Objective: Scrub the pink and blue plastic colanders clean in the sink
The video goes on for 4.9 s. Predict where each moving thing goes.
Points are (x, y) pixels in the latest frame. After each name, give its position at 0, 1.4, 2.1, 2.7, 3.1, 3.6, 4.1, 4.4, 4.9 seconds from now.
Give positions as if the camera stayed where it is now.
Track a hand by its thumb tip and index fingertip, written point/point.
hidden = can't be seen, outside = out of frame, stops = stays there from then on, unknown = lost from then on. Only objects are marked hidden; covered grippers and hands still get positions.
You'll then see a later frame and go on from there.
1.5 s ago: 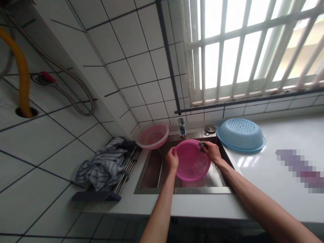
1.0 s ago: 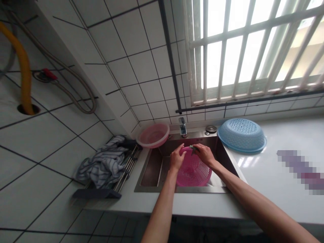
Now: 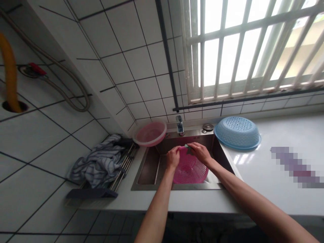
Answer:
bright pink plastic colander: (190, 165) (190, 167) (187, 159) (189, 159) (187, 157) (189, 159) (190, 165) stops
small gray-green scouring pad: (189, 148) (187, 151) (195, 144) (197, 145) (198, 144) (197, 144) (192, 148) (193, 148) (189, 149)
left hand: (178, 149)/(181, 146) (181, 151)/(185, 148) (174, 147)/(175, 145) (175, 147)/(177, 144) (172, 147)/(173, 144) (174, 148)/(176, 144) (178, 150)/(181, 146) (182, 150)/(185, 147) (181, 150)/(184, 146)
right hand: (192, 149)/(187, 145) (191, 151)/(185, 147) (196, 146)/(191, 141) (198, 145)/(193, 141) (199, 145)/(195, 141) (198, 145)/(194, 141) (195, 148)/(190, 145) (194, 150)/(189, 146) (193, 150)/(187, 146)

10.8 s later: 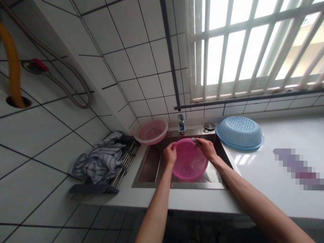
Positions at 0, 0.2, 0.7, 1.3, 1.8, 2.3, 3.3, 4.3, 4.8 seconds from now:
small gray-green scouring pad: (196, 143) (198, 144) (192, 144) (195, 146) (194, 145) (195, 144) (195, 146) (196, 145) (189, 149)
left hand: (177, 146)/(178, 143) (177, 147)/(178, 142) (178, 147)/(181, 144) (176, 147)/(178, 145) (177, 147)/(179, 145) (177, 147)/(179, 145) (180, 150)/(183, 145) (175, 148)/(179, 145) (183, 151)/(187, 148)
right hand: (198, 144)/(193, 140) (200, 144)/(196, 140) (195, 146)/(190, 142) (196, 147)/(191, 143) (196, 146)/(191, 142) (196, 146)/(192, 142) (198, 146)/(194, 143) (197, 146)/(192, 142) (193, 150)/(187, 146)

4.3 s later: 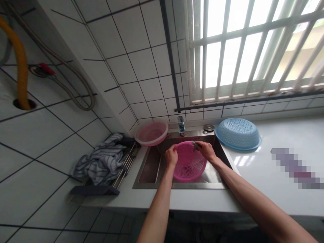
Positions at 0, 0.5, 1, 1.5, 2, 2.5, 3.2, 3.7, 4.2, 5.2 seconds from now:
small gray-green scouring pad: (196, 146) (190, 150) (202, 144) (198, 145) (190, 149) (200, 146) (193, 146) (198, 147) (197, 143) (194, 146)
left hand: (176, 149)/(179, 146) (183, 152)/(188, 149) (175, 147)/(175, 143) (181, 149)/(180, 140) (186, 150)/(189, 147) (175, 146)/(176, 144) (181, 149)/(184, 146) (179, 148)/(181, 145) (177, 146)/(179, 143) (180, 151)/(185, 146)
right hand: (197, 147)/(193, 143) (193, 151)/(188, 147) (203, 143)/(201, 139) (199, 146)/(196, 142) (192, 151)/(187, 148) (202, 145)/(200, 142) (195, 147)/(191, 144) (199, 147)/(195, 143) (199, 144)/(195, 139) (196, 148)/(191, 145)

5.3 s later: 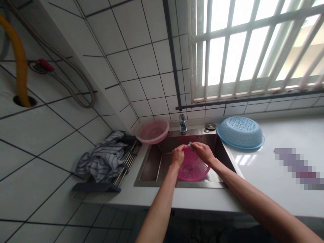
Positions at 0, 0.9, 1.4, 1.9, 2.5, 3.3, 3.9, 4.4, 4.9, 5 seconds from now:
bright pink plastic colander: (193, 163) (191, 163) (191, 158) (195, 165) (193, 160) (190, 155) (192, 159) (192, 163) (190, 159) (191, 159)
small gray-green scouring pad: (192, 146) (193, 147) (201, 146) (190, 149) (199, 144) (202, 143) (197, 142) (196, 146) (200, 146) (200, 146)
left hand: (183, 150)/(188, 146) (180, 150)/(185, 146) (175, 146)/(177, 143) (185, 150)/(189, 149) (178, 149)/(181, 145) (176, 145)/(176, 141) (177, 147)/(179, 143) (181, 149)/(185, 146) (176, 147)/(178, 145) (177, 147)/(180, 145)
right hand: (195, 148)/(190, 145) (196, 148)/(191, 144) (202, 145)/(200, 140) (194, 150)/(188, 146) (201, 144)/(198, 142) (203, 143)/(201, 140) (199, 144)/(197, 141) (198, 148)/(194, 145) (202, 145)/(200, 143) (202, 145)/(199, 143)

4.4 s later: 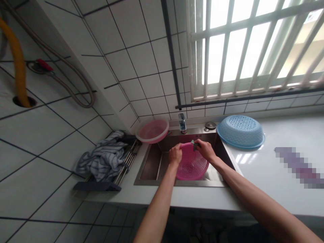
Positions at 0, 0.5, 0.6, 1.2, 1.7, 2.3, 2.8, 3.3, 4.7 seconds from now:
small gray-green scouring pad: (195, 145) (200, 146) (200, 145) (204, 143) (195, 144) (192, 146) (198, 142) (202, 144) (197, 144)
left hand: (181, 148)/(185, 146) (176, 146)/(178, 144) (177, 147)/(180, 144) (177, 146)/(177, 141) (180, 146)/(182, 142) (182, 147)/(186, 144) (180, 146)/(179, 138) (179, 146)/(181, 143) (181, 146)/(183, 143)
right hand: (197, 147)/(194, 144) (202, 144)/(200, 142) (202, 144)/(199, 142) (204, 141)/(203, 139) (198, 144)/(195, 141) (196, 147)/(192, 144) (200, 144)/(197, 141) (202, 144)/(199, 141) (198, 145)/(194, 141)

